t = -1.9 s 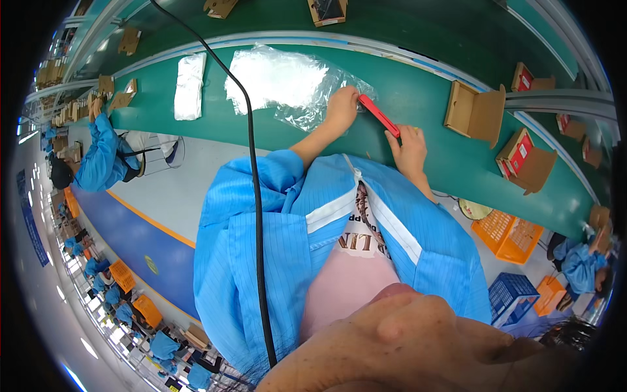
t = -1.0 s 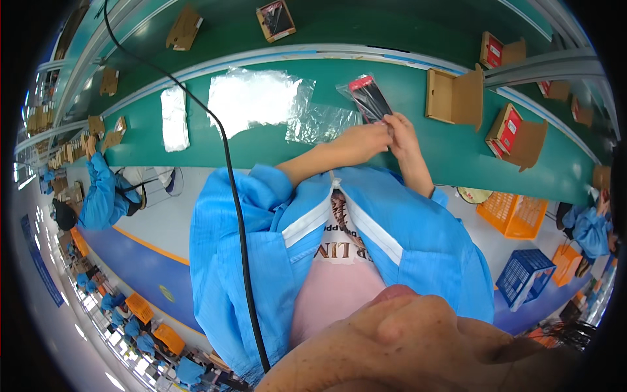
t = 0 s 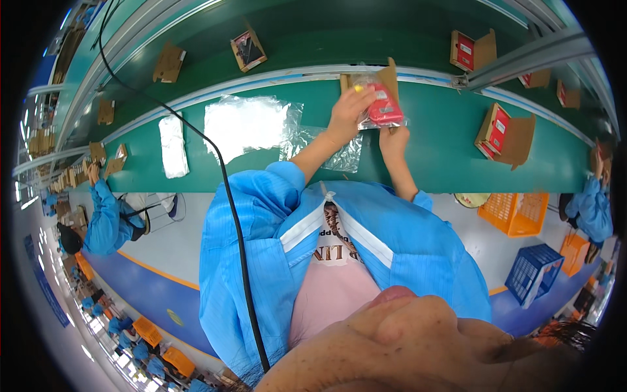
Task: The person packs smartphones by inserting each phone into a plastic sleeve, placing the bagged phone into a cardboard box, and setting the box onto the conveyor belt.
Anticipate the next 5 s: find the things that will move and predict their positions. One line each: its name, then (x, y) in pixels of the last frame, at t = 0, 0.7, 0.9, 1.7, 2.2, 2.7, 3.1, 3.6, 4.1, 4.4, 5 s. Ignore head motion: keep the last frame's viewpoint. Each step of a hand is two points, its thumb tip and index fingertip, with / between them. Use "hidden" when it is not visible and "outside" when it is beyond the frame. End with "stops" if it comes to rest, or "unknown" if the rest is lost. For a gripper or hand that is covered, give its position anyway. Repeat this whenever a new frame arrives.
red smartphone: (380, 103) (354, 104) (353, 90) (320, 36) stops
clear plastic sleeve: (378, 104) (354, 104) (353, 90) (320, 36) stops
small cardboard box: (372, 88) (358, 101) (360, 85) (321, 34) stops
red smartphone: hidden hidden hidden hidden hidden (384, 118) (387, 121) (388, 103) (362, 117) (325, 132) (361, 127)
clear plastic sleeve: (333, 151) (333, 151) (333, 151) (292, 123) (289, 113) (296, 109) (300, 117) (298, 113) (300, 116) (291, 117) (312, 120)
small cardboard box: (472, 50) (472, 50) (472, 50) (472, 50) (423, 37) (406, 95) (423, 109) stops
left hand: (367, 111)/(376, 97) (352, 116)/(356, 97) (318, 100)/(314, 88) (268, 98)/(263, 95) (309, 126)/(305, 124) (309, 128)/(308, 123) (316, 133)/(315, 127) (317, 129)/(315, 127) (314, 131)/(315, 130) (299, 125)/(300, 125) (342, 131)/(336, 127)
right hand: (383, 119)/(384, 120) (370, 113)/(372, 105) (378, 91)/(381, 92) (425, 82)/(434, 80) (447, 58)/(452, 56) (430, 123)/(429, 108) (408, 134)/(415, 135) (378, 101)/(384, 79) (376, 125)/(376, 118) (336, 146)/(341, 139) (366, 116)/(358, 123)

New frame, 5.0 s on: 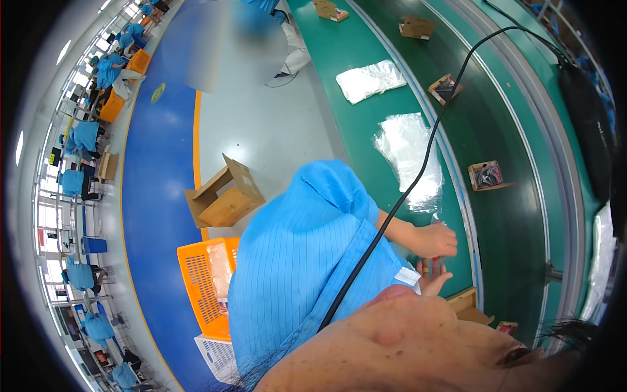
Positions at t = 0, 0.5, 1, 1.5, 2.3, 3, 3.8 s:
red smartphone: (434, 263) (449, 244) (441, 204) (448, 267) (436, 236) (494, 185) (494, 185)
clear plastic sleeve: (435, 223) (447, 241) (434, 211) (445, 264) (435, 235) (494, 185) (494, 185)
small cardboard box: (468, 306) (468, 306) (468, 306) (463, 263) (448, 243) (494, 187) (494, 187)
left hand: (442, 259)/(445, 253) (449, 241)/(444, 245) (448, 208)/(449, 206) (449, 263)/(462, 268) (441, 246)/(458, 243) (437, 247)/(448, 244) (437, 248)/(444, 243)
right hand: (452, 270)/(441, 262) (436, 259)/(440, 251) (426, 326)/(429, 336) (439, 274)/(440, 274) (436, 260)/(437, 263) (492, 300)/(489, 310) (497, 301)/(500, 302)

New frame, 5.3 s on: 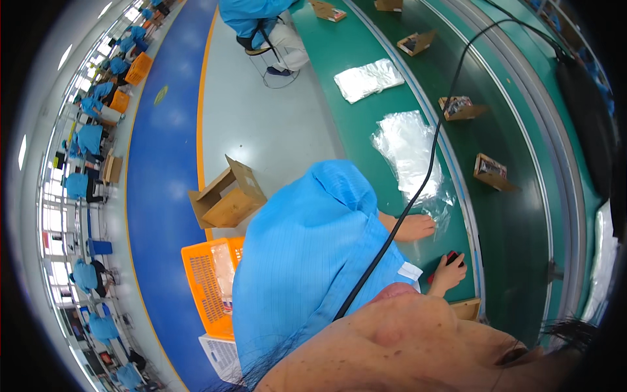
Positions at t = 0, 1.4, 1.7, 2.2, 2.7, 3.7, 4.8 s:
red smartphone: (446, 266) (440, 251) (433, 240) (435, 238) (445, 247) (444, 251) (483, 216)
clear plastic sleeve: (434, 208) (440, 209) (439, 213) (446, 208) (445, 246) (444, 249) (483, 216)
small cardboard box: (466, 310) (466, 310) (466, 310) (466, 310) (466, 310) (460, 243) (491, 224)
left hand: (423, 236)/(429, 231) (429, 228)/(432, 225) (437, 215)/(438, 215) (439, 230)/(443, 230) (429, 252)/(433, 250) (438, 241)/(448, 239) (435, 230)/(448, 218)
right hand: (445, 257)/(466, 254) (431, 261)/(433, 262) (424, 254)/(430, 256) (433, 250)/(430, 243) (433, 257)/(436, 252) (436, 257)/(438, 257) (481, 236)/(482, 240)

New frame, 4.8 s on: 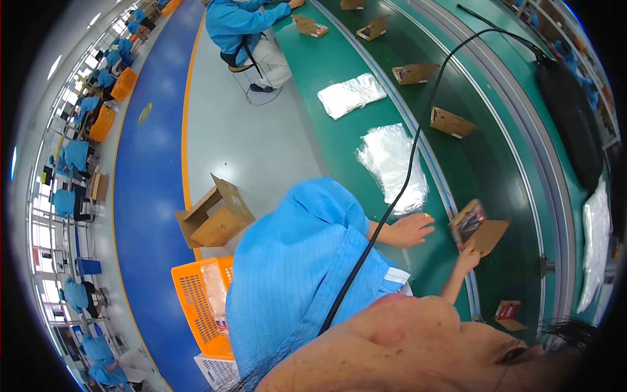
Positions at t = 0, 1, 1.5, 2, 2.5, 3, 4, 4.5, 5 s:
red smartphone: (469, 220) (478, 173) stops
clear plastic sleeve: (469, 220) (478, 173) stops
small cardboard box: (477, 227) (456, 122) stops
red smartphone: hidden hidden hidden hidden hidden (440, 260) (441, 256) (442, 253) (417, 235)
clear plastic sleeve: hidden hidden hidden hidden hidden hidden (418, 218) (417, 218) (409, 202)
small cardboard box: (508, 314) (508, 314) (508, 314) (519, 293) (446, 262) (469, 285) stops
left hand: (422, 241)/(433, 228) (414, 243)/(424, 234) (414, 239)/(426, 232) (413, 243)/(425, 235) (417, 240)/(426, 233) (415, 236)/(425, 227) (406, 234)/(410, 226) (406, 229)/(409, 226) (405, 214)/(406, 215)
right hand: (469, 240)/(470, 243) (485, 297)/(491, 304) (476, 301)/(478, 302) (499, 303)/(494, 308) (449, 284)/(458, 276) (452, 310)/(445, 308) (435, 251)/(460, 246) (452, 263)/(446, 261) (413, 249)/(418, 251)

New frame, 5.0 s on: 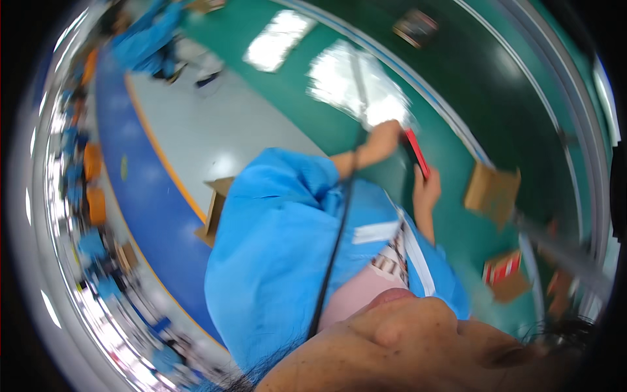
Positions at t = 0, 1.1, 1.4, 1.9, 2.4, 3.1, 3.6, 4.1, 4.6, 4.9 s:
red smartphone: (417, 154) (427, 164) (419, 157) (421, 124) (468, 172) (420, 134) (464, 159) (439, 147) (470, 127) (486, 87)
clear plastic sleeve: (397, 120) (420, 163) (416, 160) (423, 131) (469, 173) (423, 138) (465, 155) (440, 148) (470, 127) (486, 87)
small cardboard box: (492, 193) (492, 193) (492, 193) (492, 193) (462, 161) (498, 134) (468, 164) (449, 150) (484, 133) (490, 89)
left hand: (397, 134)/(399, 134) (430, 154)/(425, 149) (426, 145)/(427, 151) (413, 120)/(414, 119) (447, 165)/(456, 155) (409, 122)/(414, 123) (442, 155)/(456, 146) (428, 155)/(436, 138) (429, 144)/(433, 123) (422, 163)/(430, 147)
right hand: (420, 170)/(426, 169) (436, 174)/(429, 166) (421, 184)/(424, 171) (460, 225)/(470, 229) (447, 180)/(445, 182) (502, 156)/(507, 140) (456, 178)/(453, 173) (439, 169)/(437, 173) (490, 143)/(484, 148) (507, 149)/(520, 152)

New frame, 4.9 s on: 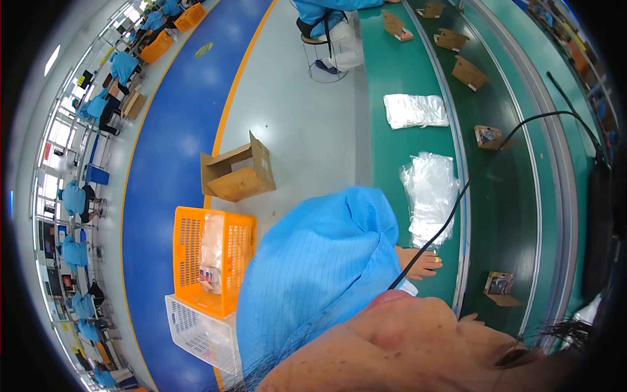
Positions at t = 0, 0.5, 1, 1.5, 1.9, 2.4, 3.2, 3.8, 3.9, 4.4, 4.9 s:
small cardboard box: (490, 384) (490, 384) (495, 355) (477, 335) (450, 306) (454, 299) stops
left hand: (420, 280)/(435, 274) (418, 275)/(432, 270) (420, 273)/(436, 269) (417, 279)/(432, 274) (415, 270)/(425, 270) (410, 268)/(423, 268) stops
right hand: (477, 318)/(484, 326) (455, 346)/(464, 352) (456, 323)/(465, 328) (469, 342)/(456, 346) (429, 328)/(420, 330) unknown

